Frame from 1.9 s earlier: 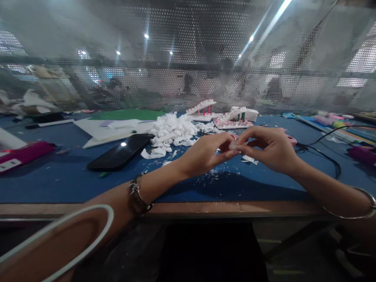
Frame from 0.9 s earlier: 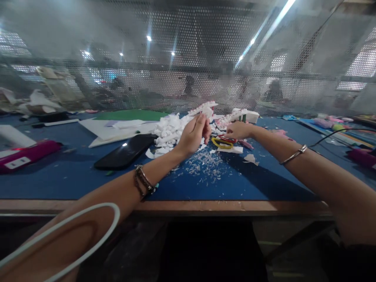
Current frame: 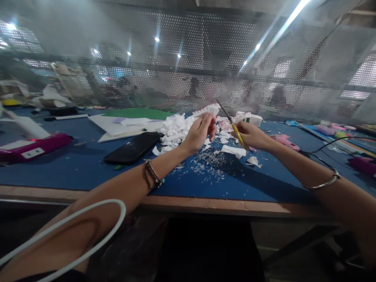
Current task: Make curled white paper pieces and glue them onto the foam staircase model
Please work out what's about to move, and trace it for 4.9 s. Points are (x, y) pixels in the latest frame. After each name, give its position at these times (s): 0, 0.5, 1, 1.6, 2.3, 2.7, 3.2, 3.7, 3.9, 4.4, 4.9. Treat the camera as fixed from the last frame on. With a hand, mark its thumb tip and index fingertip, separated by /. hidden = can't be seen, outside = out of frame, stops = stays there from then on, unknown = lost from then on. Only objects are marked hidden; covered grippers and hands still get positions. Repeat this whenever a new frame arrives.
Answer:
small white paper piece: (213, 112) (213, 109) (220, 118) (218, 120) (217, 121) (221, 126) (227, 128) (228, 135) (226, 137) (228, 141) (235, 148)
yellow and red scissors: (234, 128) (237, 133) (240, 141) (240, 143) (242, 143) (246, 138) (243, 136) (223, 146) stops
left hand: (211, 112)/(214, 123) (210, 105)/(212, 123) (224, 115)/(218, 132) (224, 117)/(215, 136) (223, 119)/(216, 134) (220, 122)/(219, 135) (229, 131)/(232, 132) (229, 140)/(228, 137) (228, 144)/(220, 145) (231, 147)/(226, 141) (236, 152)/(236, 145)

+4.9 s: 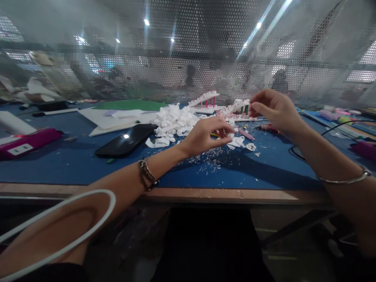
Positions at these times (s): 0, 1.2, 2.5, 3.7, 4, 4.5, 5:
small white paper piece: (231, 136) (230, 161) stops
pink pen: (246, 134) (288, 112) (257, 132) (257, 135) stops
left hand: (232, 140)/(233, 133) (230, 165)/(230, 158) (230, 164)/(228, 161) (230, 164)/(230, 159) (231, 164)/(229, 159) (232, 165)/(227, 160) (229, 165)/(228, 163)
right hand: (252, 106)/(250, 107) (253, 114)/(255, 121) (229, 148)/(239, 152) (228, 154)/(240, 156) stops

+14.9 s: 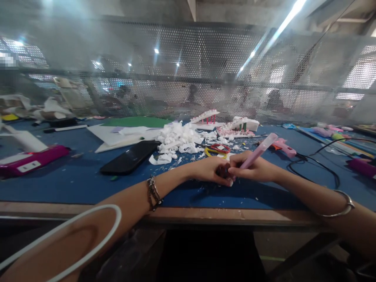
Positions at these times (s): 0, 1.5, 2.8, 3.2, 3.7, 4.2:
small white paper piece: (231, 183) (229, 183) (232, 163) (232, 166) (232, 160) (231, 156)
pink pen: (255, 155) (251, 161) (262, 147) (264, 146) (272, 144) (274, 147)
left hand: (231, 187)/(229, 182) (229, 187)/(231, 176) (233, 175)/(231, 170) (234, 175)/(234, 161) (233, 167)/(236, 161) (233, 163)/(234, 159)
right hand: (228, 173)/(237, 176) (227, 180)/(238, 181) (232, 159)/(239, 164) (234, 155)/(238, 164) (237, 151)/(240, 161) (236, 151)/(241, 159)

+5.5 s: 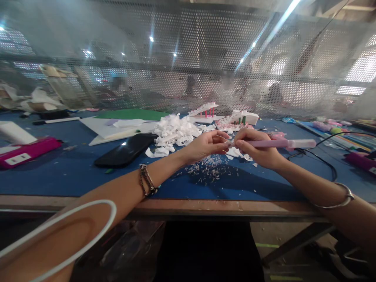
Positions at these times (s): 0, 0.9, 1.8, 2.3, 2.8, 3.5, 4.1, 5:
pink pen: (273, 143) (275, 141) (280, 139) (276, 144) stops

